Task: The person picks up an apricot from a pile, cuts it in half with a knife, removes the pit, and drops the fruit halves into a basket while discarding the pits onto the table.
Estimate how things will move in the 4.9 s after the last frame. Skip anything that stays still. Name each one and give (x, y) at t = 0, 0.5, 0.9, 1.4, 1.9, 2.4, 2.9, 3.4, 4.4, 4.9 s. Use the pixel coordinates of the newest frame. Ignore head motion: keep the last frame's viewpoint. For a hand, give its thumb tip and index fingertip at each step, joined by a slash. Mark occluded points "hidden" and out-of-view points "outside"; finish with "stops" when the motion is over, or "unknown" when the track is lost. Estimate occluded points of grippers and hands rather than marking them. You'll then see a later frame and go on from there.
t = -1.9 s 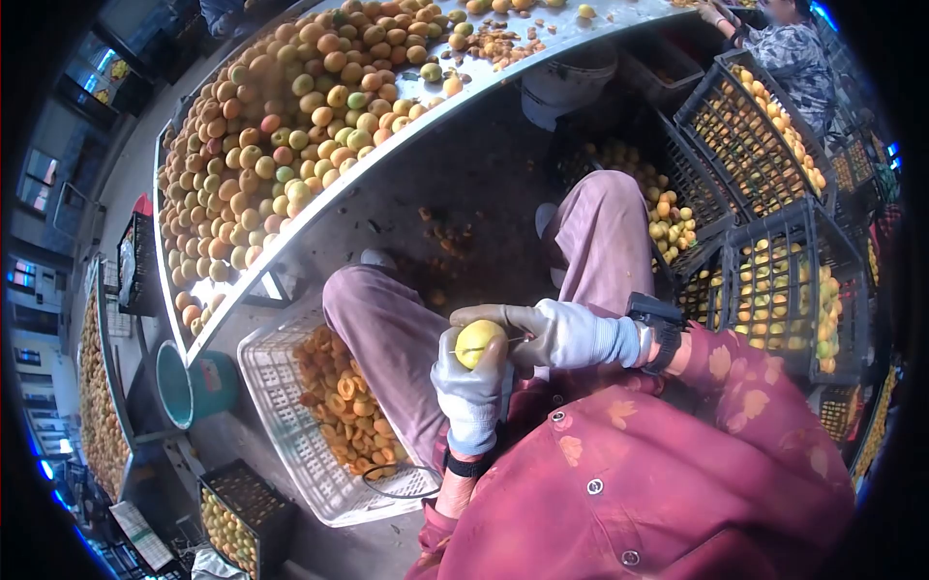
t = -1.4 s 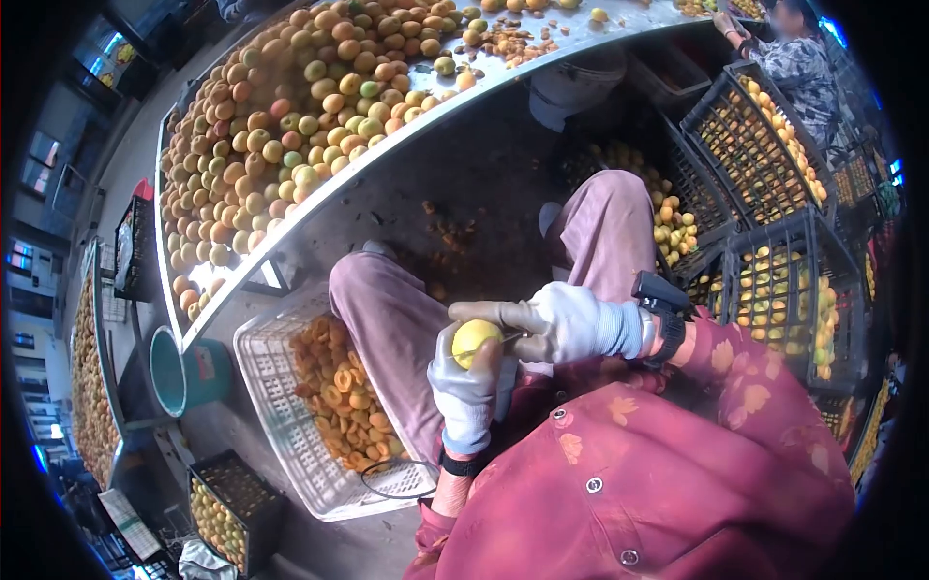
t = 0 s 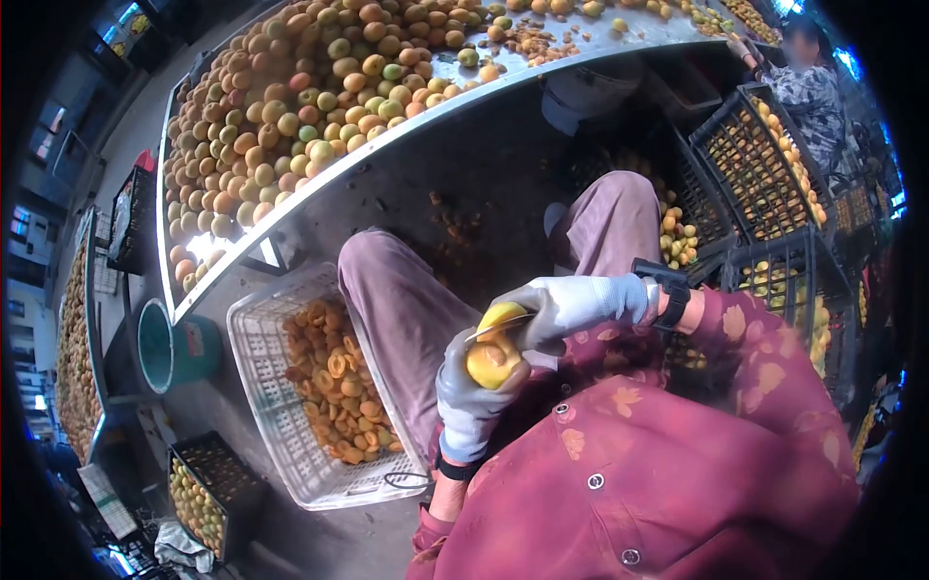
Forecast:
curved knife with red handle: (520, 318) (384, 319) (326, 300) (332, 289) (431, 334) (520, 239) (513, 271) (520, 288) (518, 275) (520, 304)
yellow-green apricot: (493, 354) (389, 379) (360, 409) (352, 391) (381, 361) (441, 325) (445, 330) stops
apricot half: (502, 315) (352, 347) (301, 312) hidden hidden hidden hidden hidden hidden hidden
left hand: (527, 359)/(479, 332) (403, 374)/(366, 351) (378, 401)/(330, 381) (371, 403)/(328, 354) (357, 375)/(379, 328) (459, 333)/(426, 292) (469, 331)/(436, 298) (473, 330)/(436, 296) (421, 325)/(434, 302) (419, 324)/(434, 301)
right hand: (526, 348)/(479, 335) (373, 369)/(349, 348) (292, 329)/(304, 331) (310, 318)/(305, 312) (402, 360)/(397, 342) (482, 262)/(478, 237) (477, 287)/(473, 275) (486, 305)/(477, 289) (482, 278)/(481, 289) (487, 321)/(474, 300)

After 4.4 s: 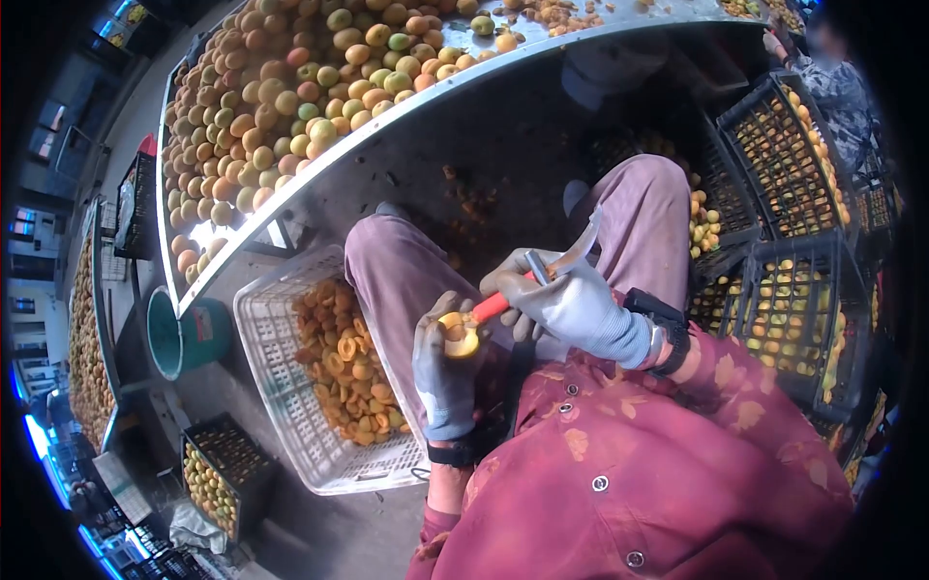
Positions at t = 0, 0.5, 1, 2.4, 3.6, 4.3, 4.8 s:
curved knife with red handle: (540, 278) (541, 314) (536, 309) (558, 295) (563, 299) (539, 309) (543, 286)
left hand: (432, 326)/(446, 297) (430, 326)/(446, 296) (437, 324)/(443, 295) (428, 328)/(442, 304) (459, 331)/(458, 295) (454, 318)/(461, 294) (439, 336)/(446, 302)
right hand: (500, 282)/(498, 292) (504, 332)/(490, 308) (501, 317)/(495, 316) (522, 293)/(514, 302) (525, 305)/(522, 306) (497, 320)/(502, 311) (504, 311)/(502, 303)

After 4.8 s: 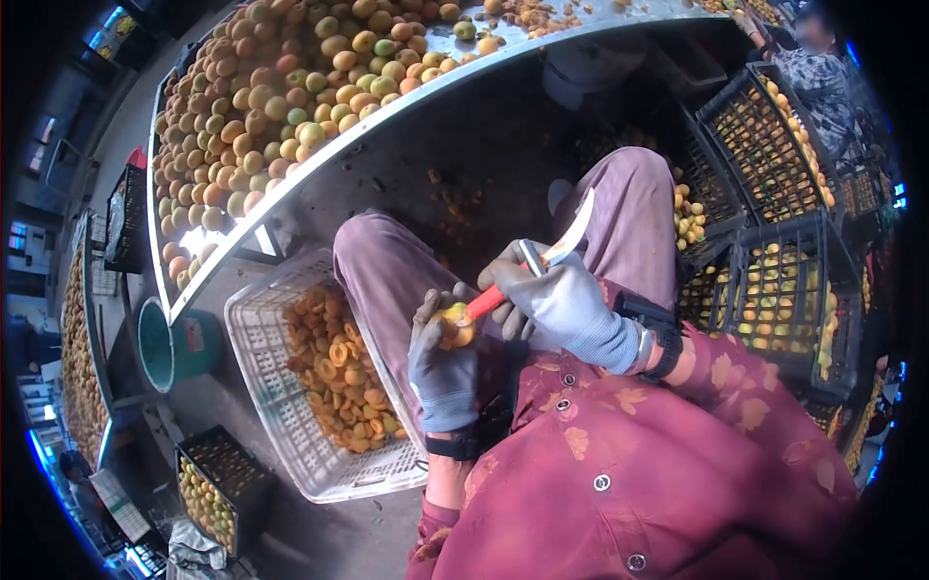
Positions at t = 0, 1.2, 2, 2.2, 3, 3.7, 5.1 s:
curved knife with red handle: (531, 270) (500, 324) (530, 309) (543, 280) (538, 269) (550, 305) (529, 285)
yellow-green apricot: (456, 326) (450, 308) (448, 310) (448, 313) (452, 315) (459, 316) (467, 327)
left hand: (431, 325)/(437, 293) (446, 306)/(437, 278) (444, 311)/(432, 280) (440, 314)/(430, 282) (445, 316)/(436, 283) (444, 310)/(449, 290) (455, 323)/(466, 300)
right hand: (494, 296)/(491, 289) (476, 331)/(477, 306) (492, 319)/(486, 293) (513, 278)/(494, 280) (521, 252)/(498, 275) (521, 306)/(505, 285) (523, 263)/(500, 288)

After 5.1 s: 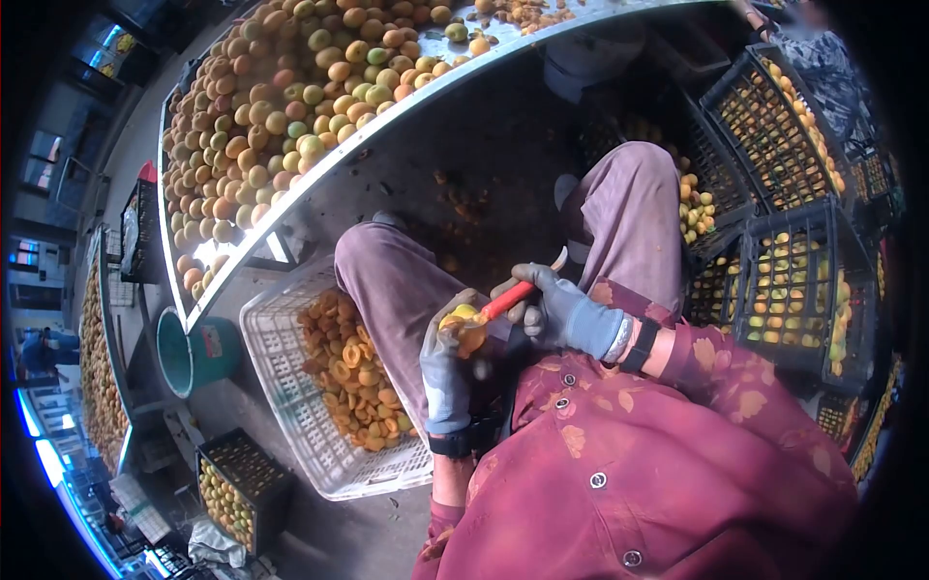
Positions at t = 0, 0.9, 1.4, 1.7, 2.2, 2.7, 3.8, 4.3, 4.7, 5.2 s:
curved knife with red handle: (525, 286) (515, 233) (600, 88) (647, 127) (649, 129) (654, 132) (545, 239) (543, 262) (535, 269) (538, 272)
yellow-green apricot: (463, 329) (437, 328) hidden hidden hidden hidden hidden hidden hidden hidden
yellow-orange apricot: hidden hidden hidden hidden (357, 34) (346, 47) (467, 250) (470, 261) (469, 267) (473, 269)
left hand: (449, 327)/(464, 303) (423, 306)/(438, 294) (348, 374)/(343, 368) (299, 262)/(305, 256) (354, 50)/(360, 27) (356, 56)/(347, 37) (498, 265)/(462, 204) (501, 277)/(452, 216) (505, 278)/(458, 220) (500, 290)/(461, 233)
right hand: (519, 264)/(496, 290) (479, 221)/(464, 238) (585, 56)/(571, 56) (624, 107)/(607, 109) (631, 125)/(619, 118) (637, 140)/(634, 138) (563, 269)/(532, 244) (549, 284)/(532, 267) (542, 293)/(530, 274) (541, 298)/(535, 277)

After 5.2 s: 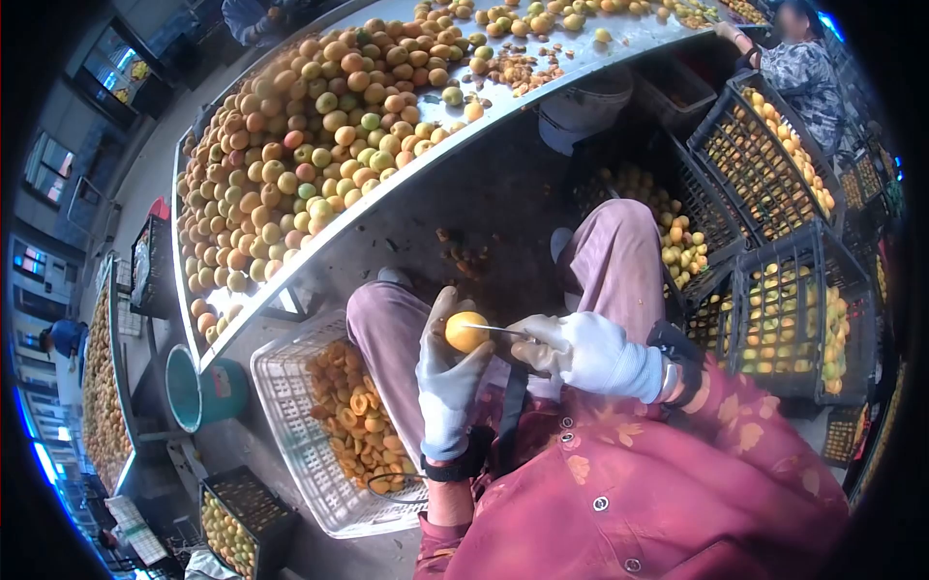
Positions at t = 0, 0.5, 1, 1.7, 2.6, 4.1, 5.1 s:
curved knife with red handle: (520, 333) (524, 340) (527, 348) (542, 342) (526, 348) (554, 308) (473, 293)
yellow-orange apricot: (466, 331) (480, 343) (483, 338) (485, 337) (495, 334) (483, 357) (446, 375)
left hand: (490, 348)/(455, 298) (496, 358)/(465, 305) (505, 353)/(477, 306) (509, 348)/(484, 307) (484, 337)/(496, 311) (501, 354)/(485, 330) (463, 377)/(446, 346)
right hand: (522, 356)/(519, 338) (531, 360)/(544, 345) (526, 364)/(540, 358) (550, 371)/(563, 355) (529, 364)/(545, 357) (539, 336)/(535, 330) (442, 316)/(434, 288)

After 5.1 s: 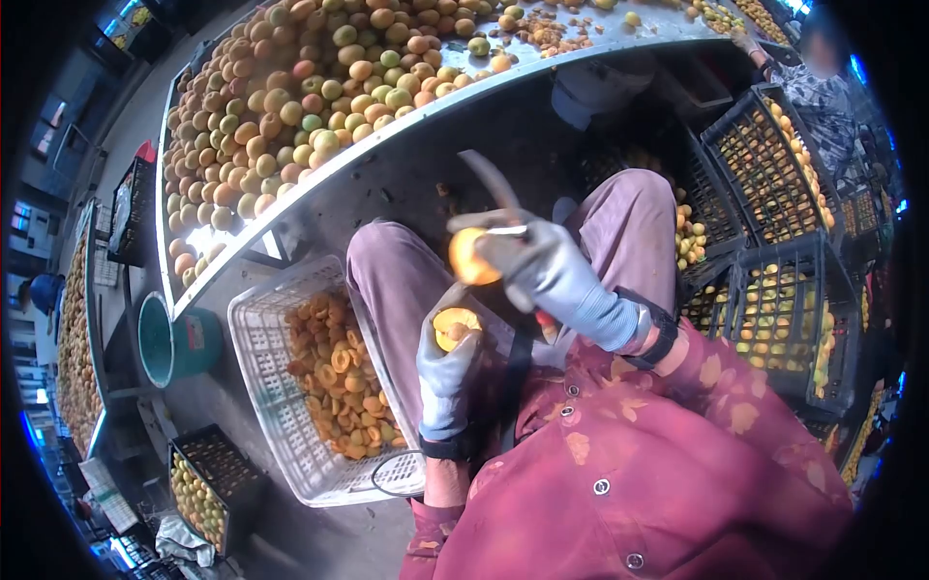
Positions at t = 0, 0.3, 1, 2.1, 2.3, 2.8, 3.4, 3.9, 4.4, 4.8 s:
curved knife with red handle: (515, 232) (489, 214) (525, 307) (542, 325) (555, 334) (553, 301) (531, 284) (591, 222) (672, 199) (664, 177)
left hand: (477, 332)/(459, 297) (413, 326)/(447, 302) (417, 316)/(456, 294) (437, 310)/(470, 300) (430, 309)/(467, 299) (428, 311)/(468, 305) (430, 312)/(467, 304) (411, 313)/(447, 293) (310, 373)/(293, 363) (304, 228)/(310, 214)
right hand: (482, 253)/(467, 224) (438, 237)/(413, 217) (481, 333)/(473, 307) (504, 331)/(493, 308) (511, 336)/(499, 315) (515, 301)/(501, 294) (509, 275)/(489, 296) (581, 199)/(551, 221) (670, 173)/(655, 183) (649, 182)/(638, 196)

